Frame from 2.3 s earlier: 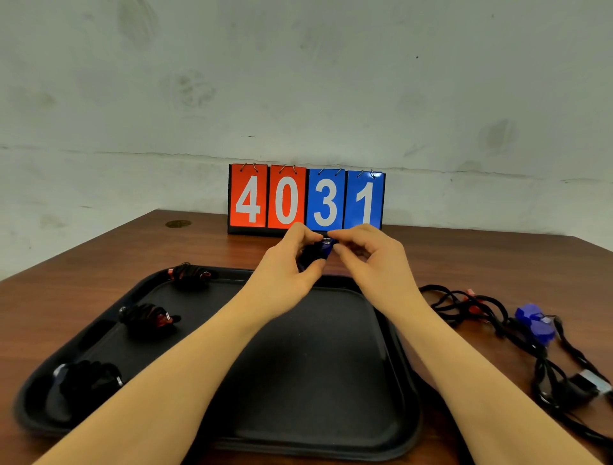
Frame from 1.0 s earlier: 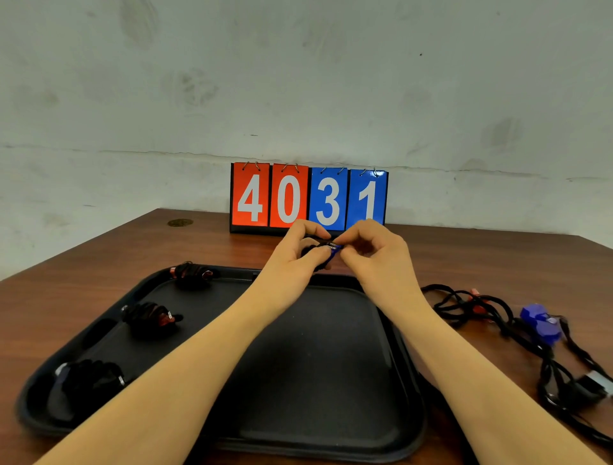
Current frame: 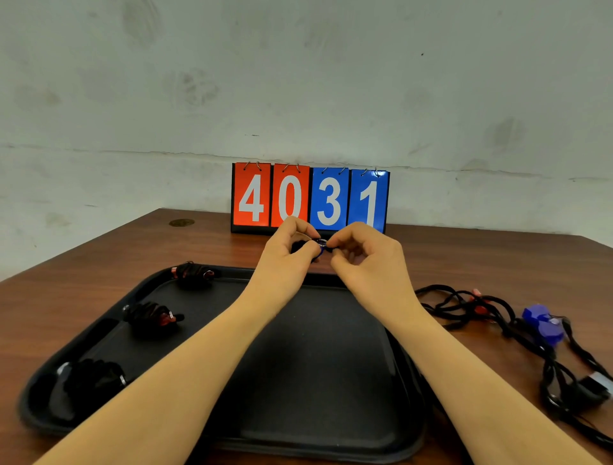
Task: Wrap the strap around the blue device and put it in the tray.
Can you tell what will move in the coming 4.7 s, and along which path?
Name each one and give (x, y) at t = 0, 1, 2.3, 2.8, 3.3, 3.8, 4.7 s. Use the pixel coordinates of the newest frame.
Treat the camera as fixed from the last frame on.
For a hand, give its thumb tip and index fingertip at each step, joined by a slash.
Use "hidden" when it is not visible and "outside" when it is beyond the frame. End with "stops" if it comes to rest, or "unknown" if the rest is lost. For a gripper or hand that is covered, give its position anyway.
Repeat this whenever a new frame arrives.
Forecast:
blue whistle wrapped in black strap: (317, 247) (311, 248) (309, 261) (322, 261) (314, 259) (313, 263) (320, 258)
left hand: (318, 240)/(320, 231) (318, 240)/(315, 239) (329, 260)/(327, 257) (333, 270)/(340, 250) (329, 266)/(319, 238) (330, 269)/(322, 244) (333, 268)/(337, 247)
right hand: (330, 253)/(324, 245) (328, 250)/(319, 237) (328, 266)/(326, 263) (337, 265)/(342, 259) (331, 255)/(329, 244) (329, 263)/(328, 256) (335, 251)/(336, 250)

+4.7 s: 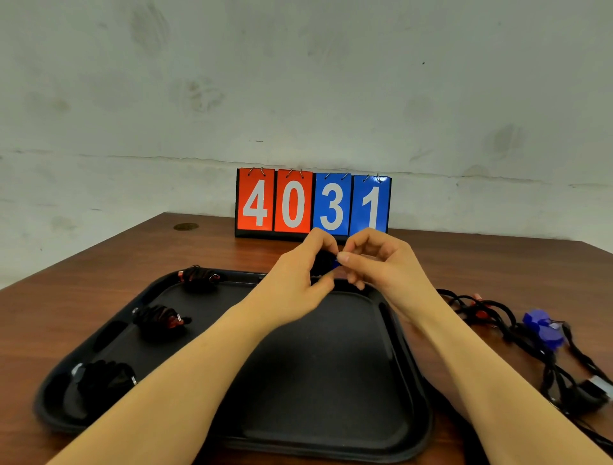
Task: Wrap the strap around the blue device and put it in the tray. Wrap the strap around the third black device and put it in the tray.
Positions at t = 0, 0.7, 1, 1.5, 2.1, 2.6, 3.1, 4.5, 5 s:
blue whistle wrapped in black strap: (325, 263) (326, 270) (323, 265) (308, 246) (262, 320) (261, 326) hidden (268, 332) (268, 332)
black whistle with gray tip and strap: (587, 395) (587, 395) (587, 395) (587, 395) (587, 395) (587, 395) (587, 395) (566, 408) outside
left hand: (338, 272)/(341, 252) (329, 276)/(340, 261) (333, 273)/(331, 250) (324, 254)/(313, 237) (267, 325)/(269, 297) (262, 328)/(266, 303) (290, 317)/(291, 292) (460, 284)/(464, 289) (379, 250)/(381, 235)
right hand: (340, 255)/(341, 255) (342, 268)/(339, 276) (339, 259)/(342, 266) (330, 242)/(330, 247) (294, 308)/(297, 313) (286, 315)/(289, 319) (326, 310)/(320, 316) (477, 289)/(469, 286) (445, 309)/(456, 331)

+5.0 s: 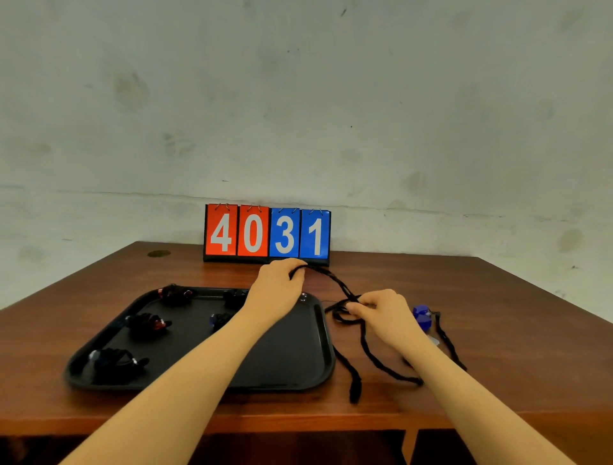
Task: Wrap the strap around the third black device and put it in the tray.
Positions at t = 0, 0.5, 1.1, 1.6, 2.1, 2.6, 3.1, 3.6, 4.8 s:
black whistle with gray tip and strap: (427, 345) (386, 355) (391, 346) (334, 332) (265, 330) (279, 286) (273, 265) (269, 268) (272, 260)
left hand: (303, 265)/(306, 255) (299, 303)/(310, 280) (351, 301)/(352, 301) (308, 238)/(312, 236) (275, 237)/(278, 233) (285, 275)/(290, 256) (284, 267)/(283, 256) (277, 270)/(282, 257) (265, 265)/(271, 245)
right hand: (347, 302)/(355, 316) (338, 261)/(321, 272) (359, 269)/(347, 266) (331, 276)/(330, 270) (274, 285)/(274, 282) (295, 252)/(286, 250) (302, 262)/(296, 265) (282, 275)/(292, 240) (305, 254)/(301, 255)

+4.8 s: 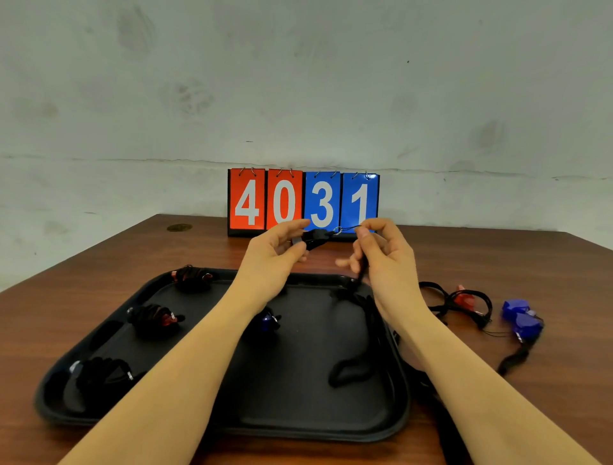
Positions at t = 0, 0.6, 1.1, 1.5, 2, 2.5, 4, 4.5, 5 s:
black whistle with gray tip and strap: (314, 239) (318, 250) (335, 236) (321, 238) (337, 262) (350, 273) (328, 258) (343, 271) (322, 233)
left hand: (303, 244)/(311, 217) (303, 249)/(309, 239) (318, 252)/(322, 239) (305, 241)/(305, 231) (329, 267)/(330, 250) (332, 267)/(336, 255) (312, 253)/(315, 243) (326, 263)/(331, 255) (305, 237)/(306, 227)
right hand: (358, 229)/(354, 230) (386, 231)/(368, 216) (349, 245)/(349, 241) (311, 265)/(305, 256) (336, 246)/(328, 240) (345, 243)/(345, 238) (338, 244)/(332, 245) (348, 240)/(349, 236) (328, 257)/(318, 255)

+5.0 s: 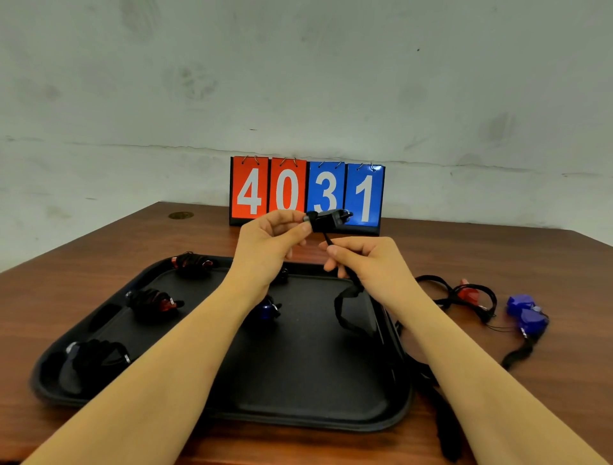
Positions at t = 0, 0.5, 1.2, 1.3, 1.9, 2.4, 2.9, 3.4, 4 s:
black whistle with gray tip and strap: (325, 221) (319, 235) (325, 247) (328, 251) (343, 244) (325, 233) (314, 242) (325, 248) (333, 247)
left hand: (308, 225)/(308, 214) (302, 233)/(303, 228) (309, 240)/(314, 231) (313, 242)/(318, 235) (324, 240)/(328, 230) (306, 230)/(309, 224) (298, 233)/(299, 226) (314, 242)/(316, 235) (322, 244)/(323, 236)
right hand: (330, 246)/(320, 244) (316, 259)/(308, 266) (344, 236)/(333, 231) (347, 236)/(336, 231) (347, 236)/(340, 226) (322, 252)/(312, 256) (315, 258)/(311, 263) (332, 239)/(329, 237) (340, 234)/(334, 229)

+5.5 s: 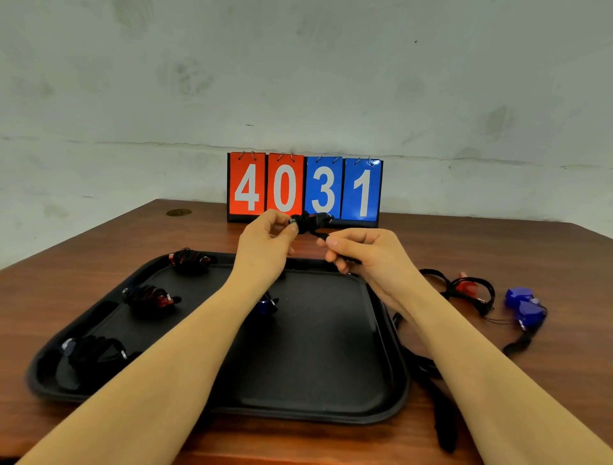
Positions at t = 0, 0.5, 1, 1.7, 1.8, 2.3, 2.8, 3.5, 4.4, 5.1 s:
black whistle with gray tip and strap: (310, 222) (319, 230) (332, 243) (342, 242) (343, 239) (329, 225) (329, 231) (328, 234) (322, 241) (315, 243)
left hand: (295, 222)/(297, 222) (303, 227)/(305, 222) (314, 236)/(321, 226) (325, 236)/(331, 230) (325, 234)/(331, 231) (313, 228)/(315, 225) (327, 231)/(323, 202) (334, 244)/(333, 223) (334, 248)/(332, 223) (330, 251)/(328, 229)
right hand: (328, 239)/(318, 241) (338, 233)/(332, 229) (344, 232)/(339, 228) (349, 231)/(346, 234) (351, 230)/(347, 233) (341, 231)/(336, 230) (338, 238)/(334, 235) (340, 233)/(340, 235) (338, 237)/(338, 233) (339, 242)/(332, 235)

